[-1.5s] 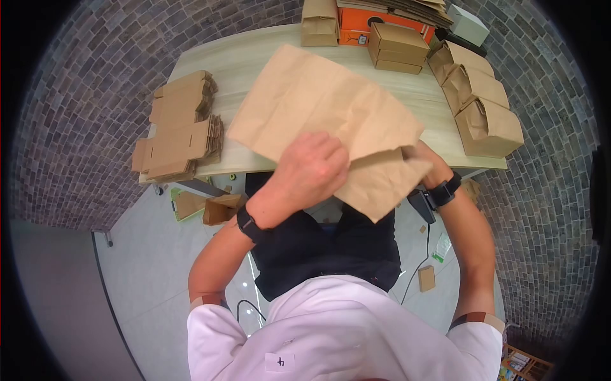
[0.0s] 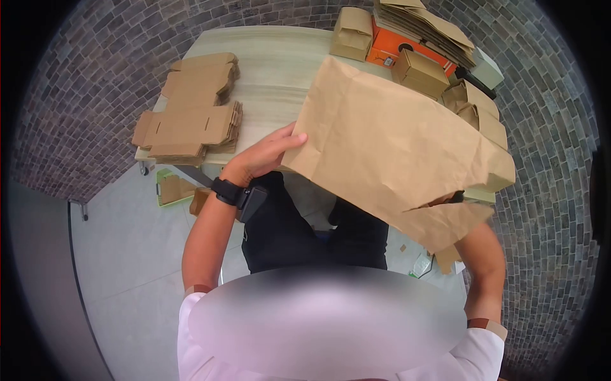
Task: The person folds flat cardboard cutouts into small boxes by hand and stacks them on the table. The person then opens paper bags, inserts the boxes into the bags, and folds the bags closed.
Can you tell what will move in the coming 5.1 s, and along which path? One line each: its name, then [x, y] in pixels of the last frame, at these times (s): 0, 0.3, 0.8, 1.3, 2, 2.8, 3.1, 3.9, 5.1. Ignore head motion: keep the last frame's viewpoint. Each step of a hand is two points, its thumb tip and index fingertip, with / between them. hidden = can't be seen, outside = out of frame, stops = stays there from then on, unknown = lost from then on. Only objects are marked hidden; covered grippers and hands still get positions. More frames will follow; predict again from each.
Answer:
torn brown paper bag: [387, 148] [400, 152] [408, 152] [393, 92] [386, 88] [391, 91] [394, 92] [364, 74] [374, 72]
left hand: [307, 131]/[316, 121] [314, 148]/[330, 133] [314, 145]/[340, 144] [303, 123]/[348, 119] [349, 169]/[359, 178] [390, 35]/[353, 34] [324, 60]/[289, 65] [263, 92]/[265, 77] [336, 93]/[323, 67]
right hand: [479, 215]/[451, 211] [472, 215]/[443, 207] [453, 206]/[422, 193] [365, 29]/[351, 50] [460, 86]/[421, 52] [454, 74]/[456, 88] [471, 86]/[482, 102] [447, 107]/[439, 80] [397, 109]/[394, 84]

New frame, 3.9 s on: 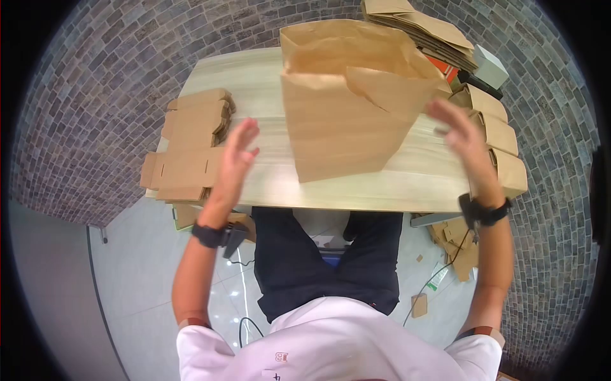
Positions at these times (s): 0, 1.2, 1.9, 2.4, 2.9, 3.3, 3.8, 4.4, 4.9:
torn brown paper bag: [351, 105] [362, 101] [357, 109] [351, 102] [349, 119] [353, 117] [350, 130] [348, 130] [345, 138]
left hand: [245, 145]/[252, 120] [325, 128]/[311, 97] [314, 109]/[317, 95] [287, 108]/[288, 102] [312, 121]/[307, 106] [316, 123]/[319, 101] [315, 127]/[312, 113] [302, 125]/[312, 110] [296, 147]/[312, 132]
right hand: [443, 133]/[436, 98] [392, 137]/[388, 107] [389, 113]/[385, 103] [421, 105]/[411, 91] [388, 120]/[388, 101] [389, 123]/[386, 106] [384, 130]/[375, 109] [379, 128]/[366, 112] [394, 123]/[365, 113]

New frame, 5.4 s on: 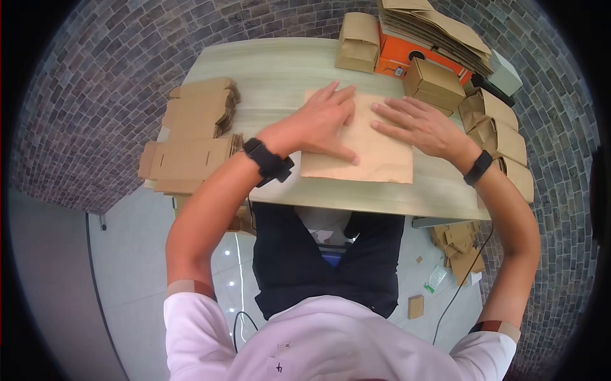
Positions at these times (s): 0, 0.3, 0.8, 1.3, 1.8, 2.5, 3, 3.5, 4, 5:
torn brown paper bag: [359, 136] [359, 136] [356, 130] [357, 124] [350, 124] [350, 125] [345, 129] [316, 110] [287, 62] [324, 31]
left hand: [347, 152]/[341, 121] [339, 147]/[337, 124] [350, 149]/[368, 96] [349, 143]/[372, 105] [330, 146]/[337, 94] [324, 147]/[326, 92] [320, 158]/[325, 99] [313, 149]/[298, 102] [290, 83]/[265, 58] [333, 50]/[311, 27]
right hand: [404, 129]/[376, 120] [413, 124]/[394, 113] [380, 149]/[390, 92] [378, 139]/[371, 89] [382, 140]/[371, 92] [389, 136]/[372, 91] [387, 127]/[364, 89] [351, 91]/[333, 69] [394, 174]/[382, 145] [413, 202]/[421, 167]

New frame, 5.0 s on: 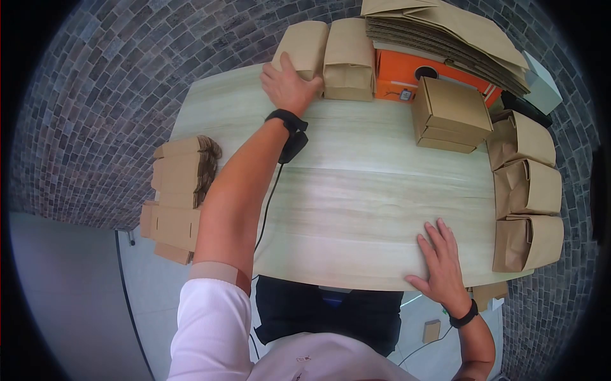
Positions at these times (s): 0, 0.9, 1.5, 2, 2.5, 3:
torn brown paper bag: [302, 55] [294, 67] stops
brown paper bag: [447, 23] [447, 23] [447, 23] [447, 23] [446, 14] [454, 3]
left hand: [317, 78]/[284, 53] [341, 198]/[320, 153] [304, 240]/[303, 228] stops
right hand: [406, 278]/[422, 237] [409, 273]/[423, 237] [388, 219]/[383, 188] [537, 61]/[540, 61] [510, 44]/[515, 38] unknown

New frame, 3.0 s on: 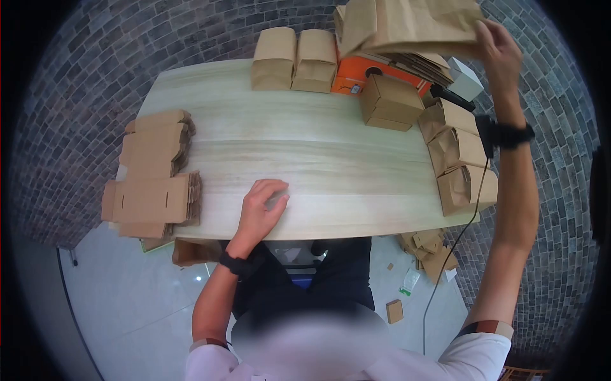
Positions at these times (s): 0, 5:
left hand: [284, 197]/[285, 186] [252, 252]/[234, 231]

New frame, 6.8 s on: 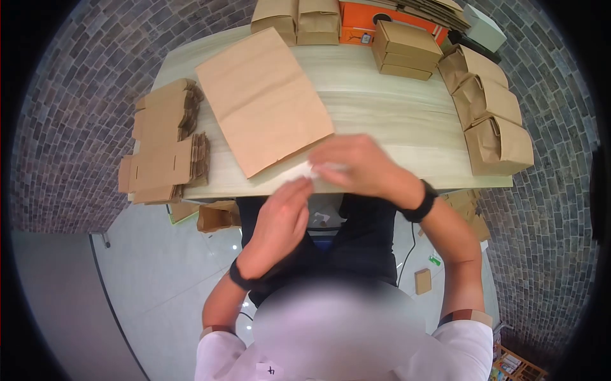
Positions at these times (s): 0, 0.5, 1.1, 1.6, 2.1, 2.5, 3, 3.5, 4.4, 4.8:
stack of three small cardboard boxes: [407, 50] [407, 50] [406, 52] [430, 130] [452, 171] [457, 175] [448, 137] [425, 137] [418, 142] [414, 141]
left hand: [304, 206]/[311, 178] [384, 27]/[354, 56] [389, 36]/[391, 49] [409, 116]/[409, 126] [434, 160]/[430, 168] [441, 165]/[429, 171] [418, 146]/[380, 80] [412, 170]/[397, 87] [357, 188]/[336, 95] [278, 158]/[275, 125]
right hand: [323, 169]/[315, 152] [439, 39]/[435, 54] [426, 46]/[421, 56] [455, 137]/[444, 137] [477, 182]/[470, 173] [483, 186]/[478, 176] [467, 156]/[493, 102] [420, 171]/[462, 105] [435, 177]/[421, 148] [446, 161]/[424, 134]

